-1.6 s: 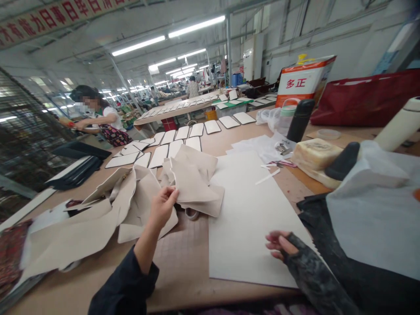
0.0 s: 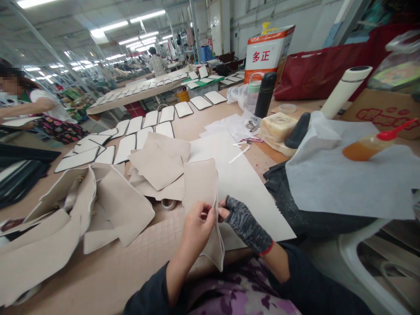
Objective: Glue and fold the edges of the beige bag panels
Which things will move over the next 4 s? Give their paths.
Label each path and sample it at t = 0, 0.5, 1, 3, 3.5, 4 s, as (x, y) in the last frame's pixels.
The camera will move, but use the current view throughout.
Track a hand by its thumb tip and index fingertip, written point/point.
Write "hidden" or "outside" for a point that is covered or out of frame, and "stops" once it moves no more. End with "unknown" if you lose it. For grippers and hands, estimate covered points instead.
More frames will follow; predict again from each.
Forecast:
beige bag panel: (205, 206) (209, 217) (210, 220) (221, 215) (219, 217) (226, 212)
left hand: (214, 209)/(213, 213) (215, 211)/(214, 218) (208, 204)/(203, 191) (217, 204)/(219, 204) (220, 201)/(220, 204) (216, 199)/(216, 200)
right hand: (219, 207)/(220, 211) (229, 202)/(227, 195) (232, 210)/(225, 198) (240, 194)/(231, 190) (236, 196)/(230, 192) (256, 188)/(249, 181)

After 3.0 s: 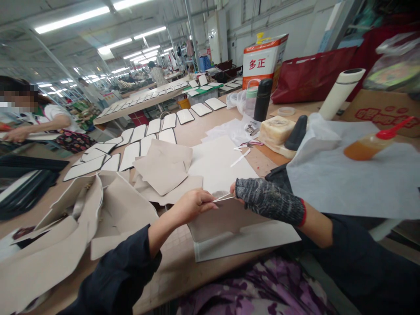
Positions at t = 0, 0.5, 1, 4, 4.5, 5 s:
beige bag panel: (223, 217) (221, 219) (228, 215) (237, 238) hidden hidden
beige bag panel: (161, 169) (161, 169) (161, 169) (161, 169) (159, 171) (177, 177)
left hand: (219, 207)/(221, 207) (222, 204)/(222, 207) (218, 202)/(218, 203) (220, 216)/(224, 209) (165, 184)/(155, 177) (163, 184)/(154, 175)
right hand: (242, 196)/(233, 193) (237, 198)/(231, 194) (256, 190)/(250, 183) unknown

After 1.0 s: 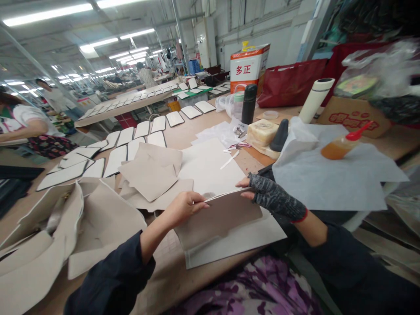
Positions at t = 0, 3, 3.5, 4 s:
beige bag panel: (218, 219) (226, 242) hidden hidden
beige bag panel: (148, 173) (148, 173) (146, 176) (165, 182)
left hand: (208, 206)/(208, 207) (209, 222)/(213, 213) (154, 190)/(143, 183) (151, 191)/(141, 181)

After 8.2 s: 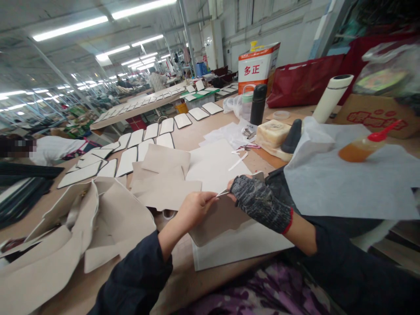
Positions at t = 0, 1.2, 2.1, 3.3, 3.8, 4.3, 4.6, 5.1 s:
beige bag panel: (220, 217) (230, 213) (229, 220) (231, 225) hidden hidden hidden hidden
beige bag panel: (172, 192) (172, 192) (172, 192) (172, 192) (170, 193) (190, 201) (229, 238) (221, 224)
left hand: (216, 199)/(220, 200) (228, 196)/(232, 196) (242, 197)/(243, 198) (202, 208)/(203, 212) (191, 213)/(196, 199) (186, 213)/(195, 202) (207, 246)/(220, 235) (194, 231)/(193, 212)
right hand: (230, 194)/(228, 194) (245, 189)/(242, 189) (247, 195)/(239, 185) (262, 207)/(261, 204) unknown

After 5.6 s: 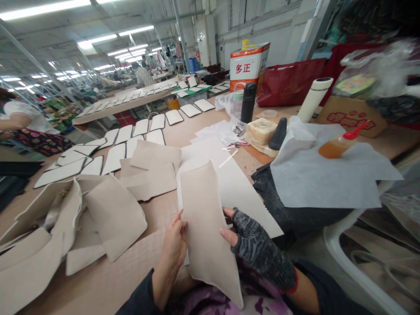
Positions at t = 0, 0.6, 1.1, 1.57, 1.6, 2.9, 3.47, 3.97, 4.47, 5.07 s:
beige bag panel: (151, 182) (151, 182) (147, 178) (207, 219) (208, 220) (218, 237) (212, 244) (210, 247) (209, 248) (207, 241)
left hand: (187, 223)/(188, 208) (193, 210)/(194, 196) (156, 192)/(160, 187) (191, 242)/(204, 234) (192, 246)/(205, 238) (185, 193)/(187, 190) (202, 206)/(203, 210) (205, 211)/(203, 216) (210, 217)/(200, 220) (194, 230)/(193, 244)

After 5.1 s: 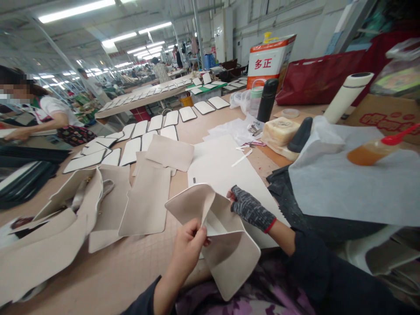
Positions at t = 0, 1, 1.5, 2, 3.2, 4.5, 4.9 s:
beige bag panel: (220, 238) (218, 233) (219, 240) (228, 230) stops
left hand: (207, 225)/(205, 239) (206, 214)/(206, 225) (217, 213)/(217, 225) (197, 208)/(201, 199) (207, 210)/(209, 210) (219, 211)/(223, 209) (228, 208)/(230, 205)
right hand: (233, 206)/(229, 199) (238, 223)/(231, 211) unknown

